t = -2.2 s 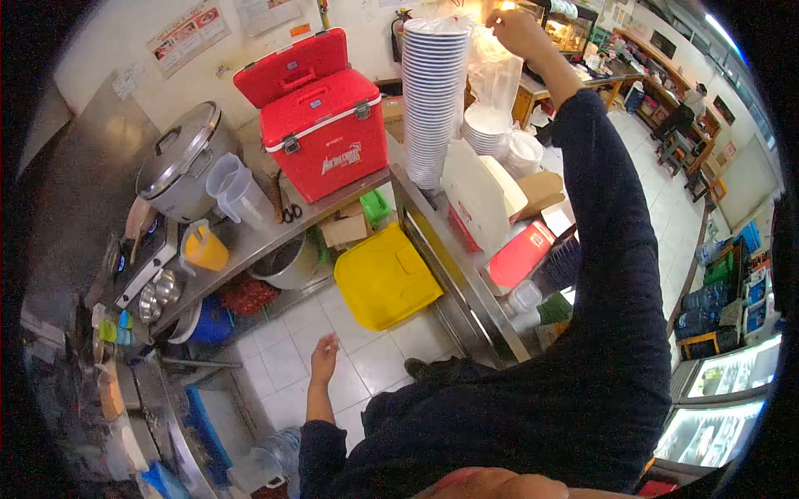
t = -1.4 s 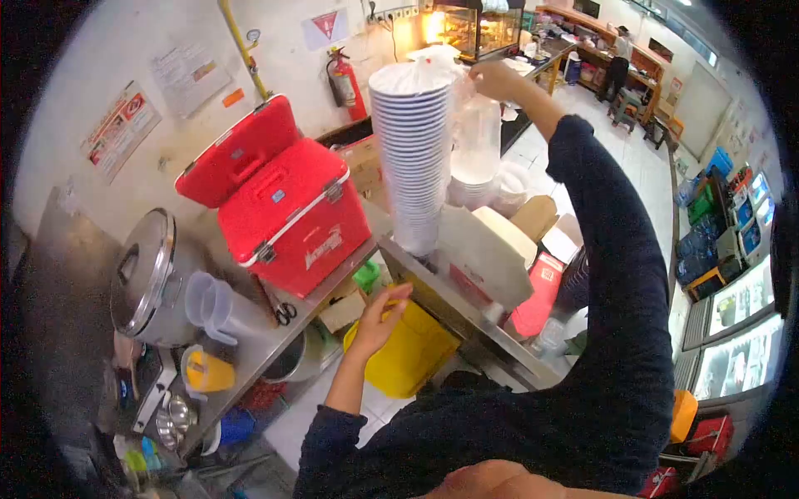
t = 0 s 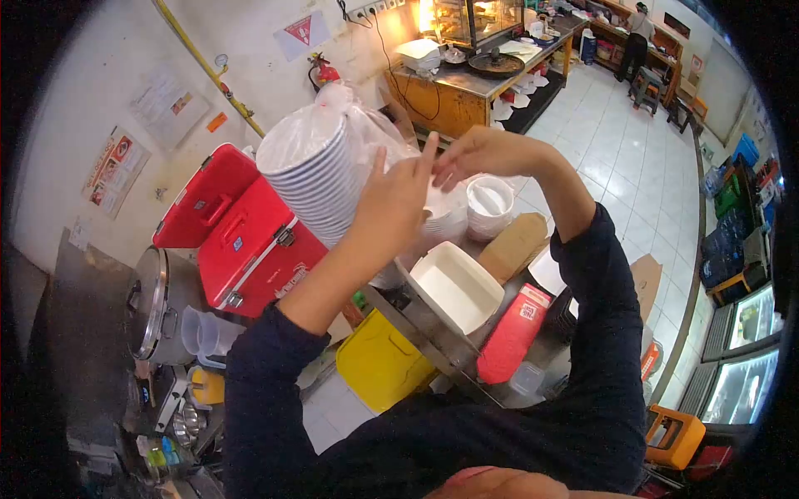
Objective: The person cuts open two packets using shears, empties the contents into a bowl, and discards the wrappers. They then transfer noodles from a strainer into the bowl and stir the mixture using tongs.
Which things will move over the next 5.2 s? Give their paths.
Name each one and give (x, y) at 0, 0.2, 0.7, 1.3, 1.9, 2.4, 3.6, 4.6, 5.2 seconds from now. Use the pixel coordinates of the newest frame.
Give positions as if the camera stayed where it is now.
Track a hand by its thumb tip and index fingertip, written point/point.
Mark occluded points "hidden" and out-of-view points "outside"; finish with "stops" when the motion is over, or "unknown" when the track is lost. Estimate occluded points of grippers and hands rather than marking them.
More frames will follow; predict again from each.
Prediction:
clear plastic bag: (381, 143) (395, 142) (415, 161) (393, 166) (367, 153) (389, 156) hidden (305, 256) (305, 256)
blue and white paper bowl: hidden hidden hidden hidden hidden (402, 197) outside (202, 410) (203, 410)
left hand: (426, 212)/(433, 160) (424, 206)/(430, 175) (397, 188)/(408, 183) (378, 206)/(384, 195) (383, 243)/(392, 232) (377, 263)/(375, 243) (264, 497)/(274, 487) (187, 466)/(189, 463) (193, 428)/(189, 422)
right hand: (451, 165)/(439, 173) (434, 168)/(426, 154) (424, 97)/(426, 97) (414, 101)/(425, 94) (416, 208)/(416, 203) (419, 181)/(415, 173) outside (209, 423)/(203, 419) (275, 417)/(275, 413)

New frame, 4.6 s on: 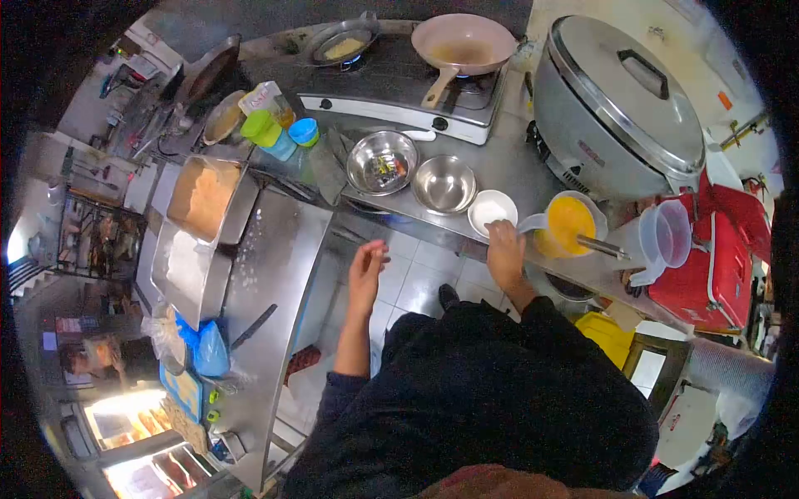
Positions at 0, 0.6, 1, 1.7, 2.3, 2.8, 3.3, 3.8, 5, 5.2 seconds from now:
black-handled shears: hidden hidden (634, 294) (611, 340) (512, 341) (493, 355) (494, 349) (497, 312) (613, 442) (613, 449)
clear sauce and oil packet: (390, 167) (393, 166) (393, 160) (371, 145) (385, 145) (434, 147) (493, 193) (469, 179) (639, 412) (644, 387)
silver foil seasoning packet: (377, 172) hidden hidden (376, 152) (397, 160) (444, 171) (510, 208) (492, 215) stops
left hand: (379, 252)/(382, 245) (393, 173)/(394, 160) (392, 163)/(389, 155) (368, 136)/(373, 136) (385, 138)/(393, 137) (440, 144)/(440, 142) (500, 194)/(494, 184) (464, 161)/(474, 164) (653, 399)/(653, 404) (656, 373)/(657, 379)
right hand: (494, 244)/(490, 228) (559, 333)/(563, 330) (633, 296)/(637, 294) (604, 342)/(609, 349) (505, 349)/(513, 354) (481, 362)/(488, 369) (483, 355)/(488, 361) (479, 318)/(495, 321) (599, 469)/(613, 461) (599, 470)/(613, 465)

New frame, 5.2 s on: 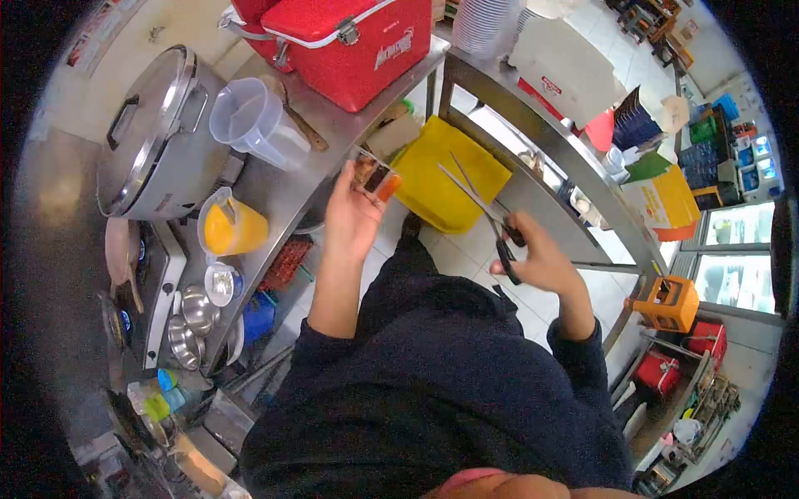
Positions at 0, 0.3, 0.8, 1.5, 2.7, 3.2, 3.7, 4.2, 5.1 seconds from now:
black-handled shears: (493, 223) (476, 219) (455, 199) (470, 187) (464, 171) (462, 171) (464, 175) (488, 181) (318, 205)
clear sauce and oil packet: (376, 178) (413, 171) (409, 162) (431, 152) (443, 155) (442, 162) (443, 166) (434, 152) (214, 332)
left hand: (348, 164)/(366, 157) (390, 153)/(407, 150) (388, 148)/(401, 142) (411, 137)/(415, 134) (422, 139)/(429, 137) (425, 149)/(431, 141) (433, 153)/(438, 148) (428, 144)/(431, 144) (210, 351)/(212, 343)
right hand: (491, 272)/(509, 235) (474, 260)/(492, 228) (453, 233)/(474, 205) (470, 215)/(494, 204) (467, 191)/(491, 172) (464, 191)/(490, 178) (464, 194)/(487, 181) (480, 189)/(496, 198) (310, 210)/(319, 199)

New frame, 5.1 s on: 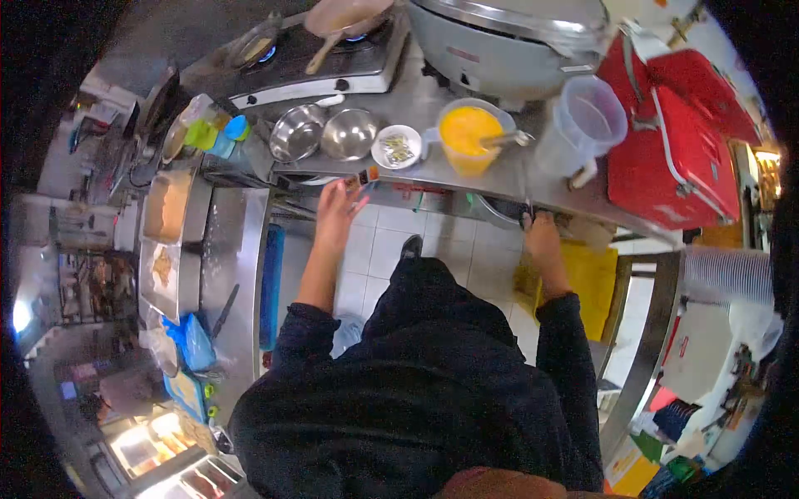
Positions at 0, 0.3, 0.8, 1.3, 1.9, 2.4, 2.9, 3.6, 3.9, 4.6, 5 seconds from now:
black-handled shears: (527, 212) (503, 181) (505, 188) stops
clear sauce and oil packet: (362, 178) (325, 145) (350, 131) (343, 132) (341, 136) (343, 137) (345, 136) (364, 113) (380, 117) (552, 336) (535, 315)
silver foil seasoning packet: (397, 151) (397, 151) (397, 151) (397, 151) (397, 151) (397, 151) (397, 151) hidden hidden (376, 91) (560, 209)
left hand: (340, 186)/(346, 181) (316, 142)/(320, 141) (343, 127)/(345, 122) (339, 128)/(336, 125) (333, 130)/(337, 130) (334, 130)/(337, 129) (332, 130)/(336, 127) (311, 122)/(313, 121) (381, 154)/(390, 145) (382, 86)/(375, 80) (563, 222)/(566, 205)
right hand: (527, 214)/(537, 214) (510, 187)/(519, 180) (342, 143)/(349, 135) (352, 132)/(353, 130) (347, 135)/(354, 131) (350, 138)/(354, 133) (352, 138)/(357, 131) (364, 115)/(367, 121) (385, 115)/(375, 114) (555, 336)/(550, 322) (541, 317)/(534, 311)

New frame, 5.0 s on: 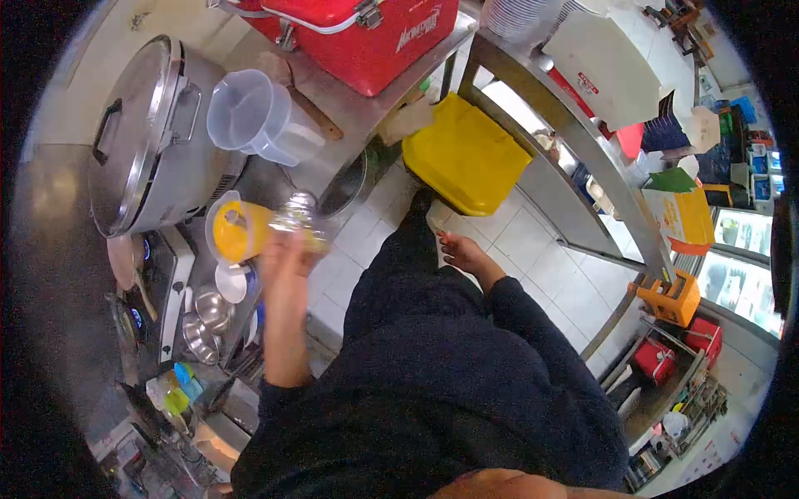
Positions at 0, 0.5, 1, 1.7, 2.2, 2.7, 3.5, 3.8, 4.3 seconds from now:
black-handled shears: (303, 210) (303, 210) (303, 210) (303, 210) (303, 210) (306, 212) (477, 263) (478, 241) (480, 219)
silver foil seasoning packet: (297, 218) (377, 213) (437, 220) (242, 355) (229, 350) (236, 312) (422, 206) (430, 190) (452, 174)
left hand: (298, 236)/(290, 216) (379, 219)/(360, 195) (341, 241)/(339, 222) (212, 356)/(218, 347) (234, 345)/(233, 327) (242, 319)/(240, 297) (433, 227)/(415, 199) (444, 212)/(428, 181) (458, 190)/(456, 177)
right hand: (447, 232)/(439, 234) (445, 172)/(435, 176) (460, 218)/(468, 225) (247, 340)/(251, 341) (224, 332)/(235, 338) (305, 218)/(313, 205) (469, 300)/(491, 275) (466, 271)/(489, 263) (470, 241)/(491, 240)

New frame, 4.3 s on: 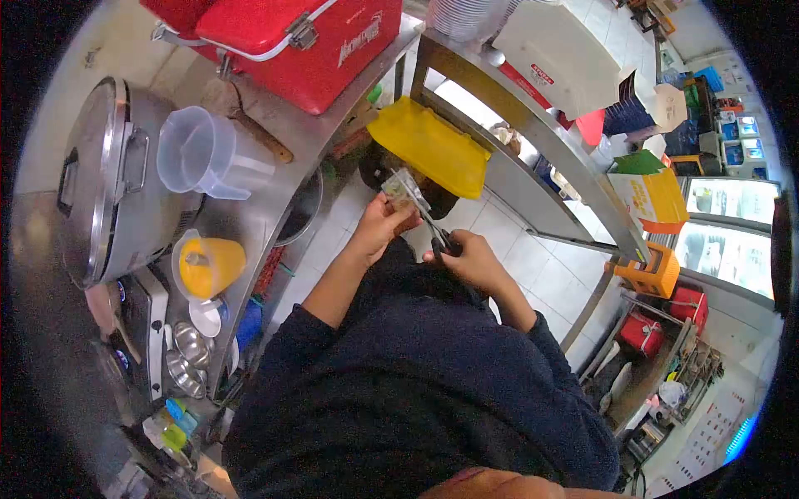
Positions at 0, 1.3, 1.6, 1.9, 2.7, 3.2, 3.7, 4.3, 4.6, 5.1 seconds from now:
black-handled shears: (436, 232) (435, 180) (452, 206) (416, 208) (306, 156) stops
silver foil seasoning packet: (402, 190) (412, 173) (401, 175) (366, 212) (192, 370) (186, 350) (185, 345) (188, 355) (190, 349) (194, 349)
left hand: (410, 205)/(407, 191) (411, 178)/(424, 178) (401, 182)/(404, 180) (366, 225)/(372, 220) (197, 373)/(195, 368) (192, 352)/(187, 343) (188, 357)/(186, 353) (188, 356)/(188, 356) (197, 353)/(195, 349) (191, 354)/(188, 349)
right hand: (426, 258)/(449, 251) (433, 180)/(431, 183) (457, 209)/(465, 215) (426, 227)/(433, 221) (325, 198)/(322, 183) (180, 351)/(174, 346) (189, 338)/(186, 334) (184, 348)/(180, 345) (186, 352)/(183, 349) (254, 342)/(251, 333)

